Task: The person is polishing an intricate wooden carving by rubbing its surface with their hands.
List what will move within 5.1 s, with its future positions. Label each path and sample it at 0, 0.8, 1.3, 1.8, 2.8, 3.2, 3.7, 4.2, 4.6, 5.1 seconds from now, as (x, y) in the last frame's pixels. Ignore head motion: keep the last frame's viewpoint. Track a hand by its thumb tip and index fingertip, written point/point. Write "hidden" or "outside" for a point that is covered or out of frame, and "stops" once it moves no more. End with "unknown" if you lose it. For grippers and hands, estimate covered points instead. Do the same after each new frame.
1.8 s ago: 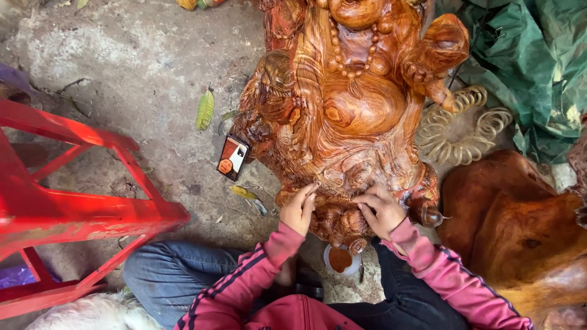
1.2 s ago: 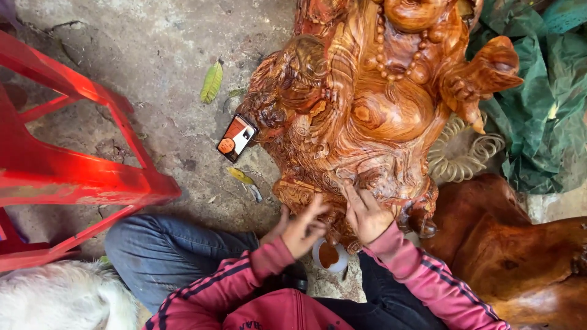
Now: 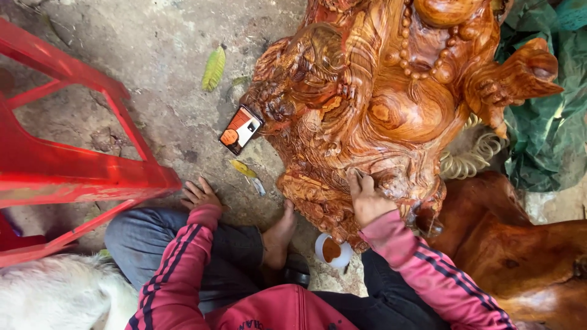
small folded piece of sandpaper: (356, 173) (372, 181) (373, 183) (357, 187) (326, 195) (347, 161) stops
left hand: (225, 206)/(198, 177) (226, 207)/(199, 178) (213, 195)/(200, 177) (228, 207)/(202, 177) (322, 195)/(332, 193) (348, 165)/(350, 161) (341, 172)/(344, 169) (349, 171)/(350, 169) (350, 167)/(347, 167) (347, 166)/(340, 172)
right hand: (363, 192)/(354, 176) (369, 187)/(375, 181) (365, 191)/(369, 185) (355, 221)/(350, 214) (335, 232)/(329, 204) (352, 223)/(344, 209) (355, 223)/(346, 212) (354, 225)/(347, 215) stops

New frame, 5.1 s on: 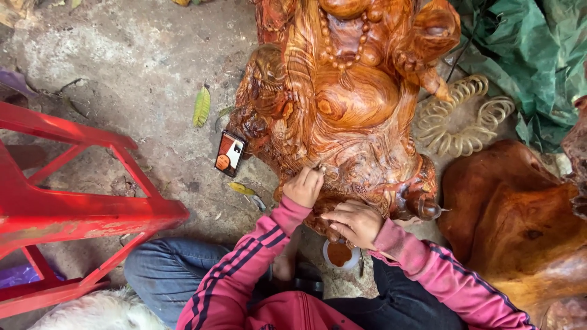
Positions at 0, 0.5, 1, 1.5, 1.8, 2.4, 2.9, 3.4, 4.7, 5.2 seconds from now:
small folded piece of sandpaper: (320, 168) (323, 166) (321, 167) (324, 169) (336, 172) (325, 176) (334, 172) (326, 172) (322, 176) (332, 173)
left hand: (321, 169)/(316, 176) (323, 168)/(320, 170) (320, 170)/(317, 176) (327, 175)/(324, 176) (338, 177)/(334, 179) (326, 176)/(327, 176) (332, 175)/(333, 174) (325, 179)/(326, 177) (332, 186)/(336, 186) (341, 185)/(341, 185)

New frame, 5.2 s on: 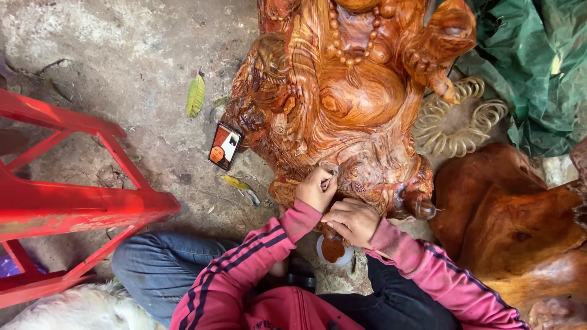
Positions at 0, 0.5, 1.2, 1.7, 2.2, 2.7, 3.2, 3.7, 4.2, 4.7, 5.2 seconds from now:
small folded piece of sandpaper: (333, 171) (320, 194) (323, 203) (323, 207) (322, 212) (325, 201) (311, 180) (335, 170) (334, 176) (337, 178) (339, 169)
left hand: (342, 184)/(341, 184) (323, 198)/(318, 198) (321, 220)/(322, 205) (320, 217)/(321, 202) (320, 217)/(321, 214) (321, 203)/(322, 192) (312, 183)/(311, 177) (333, 174)/(336, 174) (331, 177)/(334, 179) (334, 182)/(335, 185) (336, 174)/(331, 167)
right hand: (332, 222)/(324, 217) (331, 222)/(321, 213) (330, 216)/(335, 223) (326, 224)/(326, 213) (327, 221)/(328, 212) (328, 212)/(328, 211) (339, 207)/(341, 190) (347, 206)/(345, 193) (346, 207)/(343, 197) stops

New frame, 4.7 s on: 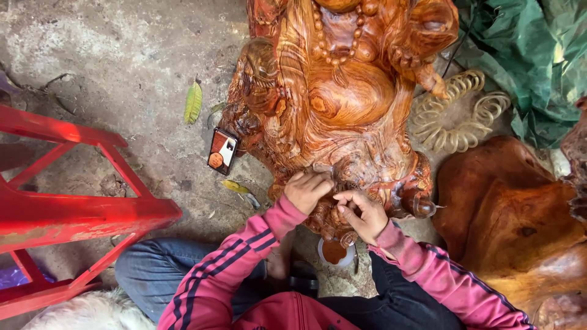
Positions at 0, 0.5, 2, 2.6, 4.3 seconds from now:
small folded piece of sandpaper: (331, 179) (333, 170) (335, 171) (332, 181) (301, 171)
left hand: (328, 183)/(329, 186) (331, 175)/(325, 168) (336, 175)/(333, 175) (328, 183)/(327, 183) (296, 173)/(299, 169)
right hand: (340, 208)/(336, 198) (340, 208)/(337, 199) (340, 209)/(335, 203) (340, 211)/(334, 206) (339, 213)/(334, 210)

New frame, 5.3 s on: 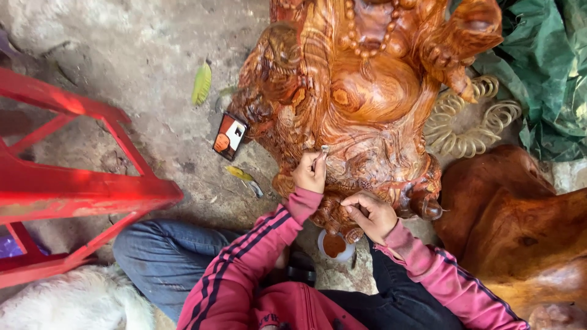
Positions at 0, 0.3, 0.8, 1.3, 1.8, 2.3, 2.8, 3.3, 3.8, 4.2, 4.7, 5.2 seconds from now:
small folded piece of sandpaper: (325, 149) (324, 177) (324, 156) (313, 162) (334, 196) (326, 154) (321, 161) (321, 160) (320, 169) (321, 163) stops
left hand: (322, 158)/(323, 156) (322, 180)/(321, 180) (322, 163)/(320, 159) (312, 166)/(312, 163) (336, 207)/(332, 192) (323, 161)/(319, 162) (322, 163)/(315, 166) (321, 163)/(316, 168) (320, 177)/(314, 182) (322, 166)/(319, 170) (326, 168)/(321, 173) (326, 170)/(322, 174)
right hand: (348, 208)/(342, 205) (347, 207)/(341, 204) (347, 208)/(342, 205) (347, 206)/(341, 202) (339, 197)/(336, 197) (341, 200)/(336, 183) (344, 198)/(338, 186) (345, 200)/(338, 190) stops

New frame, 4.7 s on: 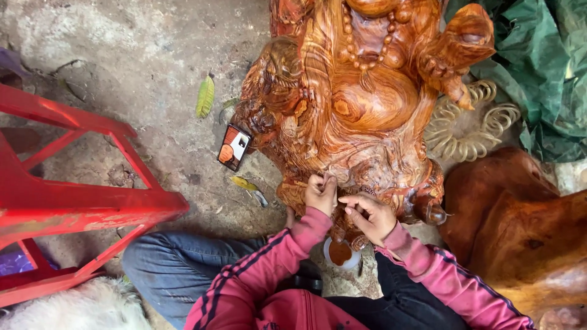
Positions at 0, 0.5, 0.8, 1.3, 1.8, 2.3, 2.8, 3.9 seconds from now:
small folded piece of sandpaper: (330, 176) (328, 175) (338, 187) (342, 188) (346, 189) (345, 183) (349, 186) (327, 165)
left hand: (330, 178)/(326, 183) (330, 180)/(326, 183) (339, 195)/(333, 197) (346, 188)/(338, 193) (347, 187)/(342, 192) (344, 187)/(342, 189) (344, 187)/(341, 190) (323, 172)/(324, 167)
right hand: (348, 209)/(340, 201) (350, 210)/(342, 201) (358, 205)/(352, 196) (360, 209)/(355, 200) (358, 209)/(351, 200) (359, 210)/(353, 202) (358, 208)/(352, 202) (355, 211)/(348, 205)

